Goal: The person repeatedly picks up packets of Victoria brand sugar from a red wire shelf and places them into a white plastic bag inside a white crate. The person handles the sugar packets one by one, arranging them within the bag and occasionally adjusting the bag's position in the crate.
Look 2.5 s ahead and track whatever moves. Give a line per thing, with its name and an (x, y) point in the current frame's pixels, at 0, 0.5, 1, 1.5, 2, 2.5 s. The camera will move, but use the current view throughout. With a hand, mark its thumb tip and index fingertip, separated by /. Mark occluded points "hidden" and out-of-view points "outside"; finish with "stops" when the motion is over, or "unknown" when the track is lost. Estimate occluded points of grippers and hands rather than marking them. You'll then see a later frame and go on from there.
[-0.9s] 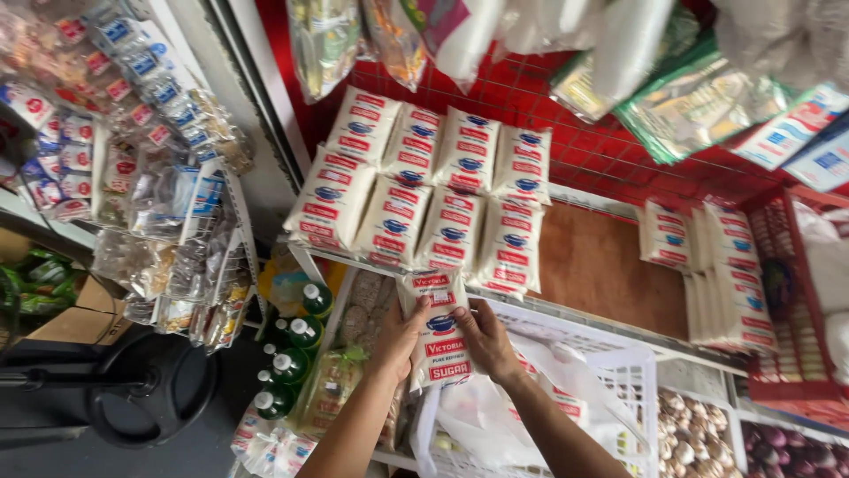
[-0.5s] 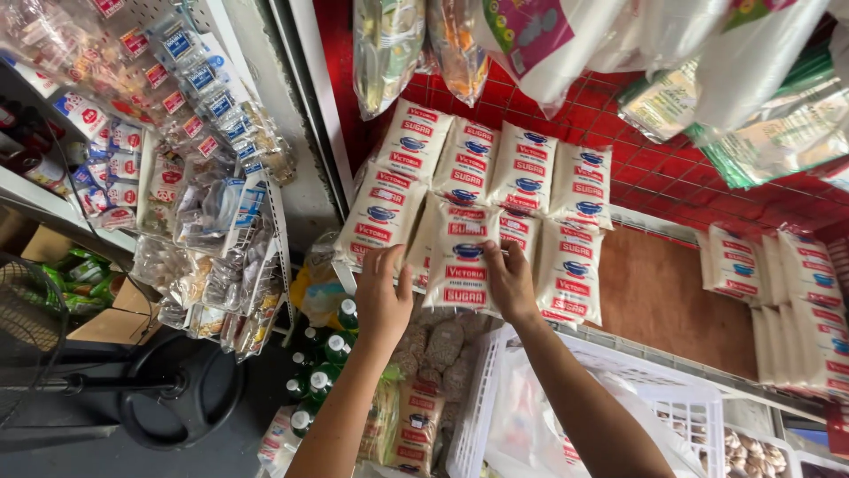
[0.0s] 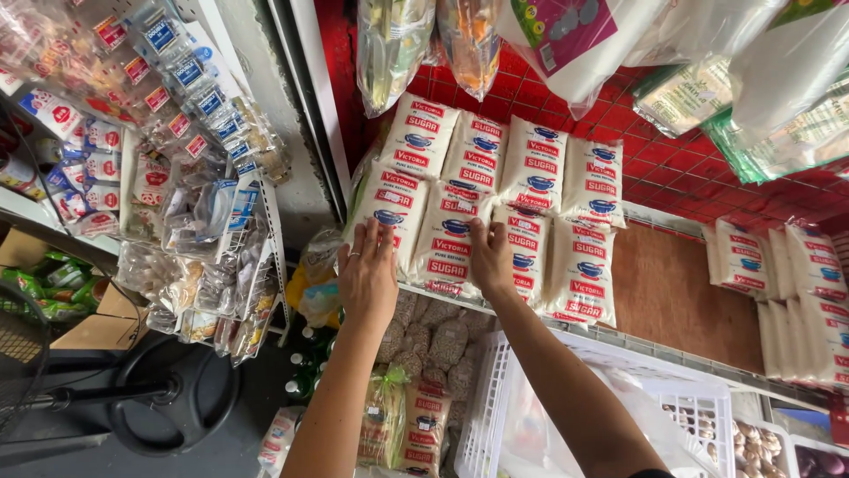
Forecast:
left hand: (393, 252)/(385, 225) (393, 252)/(384, 227) (395, 254)/(385, 229) (393, 270)/(392, 228) (578, 325)/(603, 296) (562, 409)/(568, 395)
right hand: (477, 220)/(479, 230) (424, 222)/(437, 181) (423, 228)/(443, 184) (477, 197)/(475, 161) (647, 320)/(629, 306) (584, 409)/(572, 392)

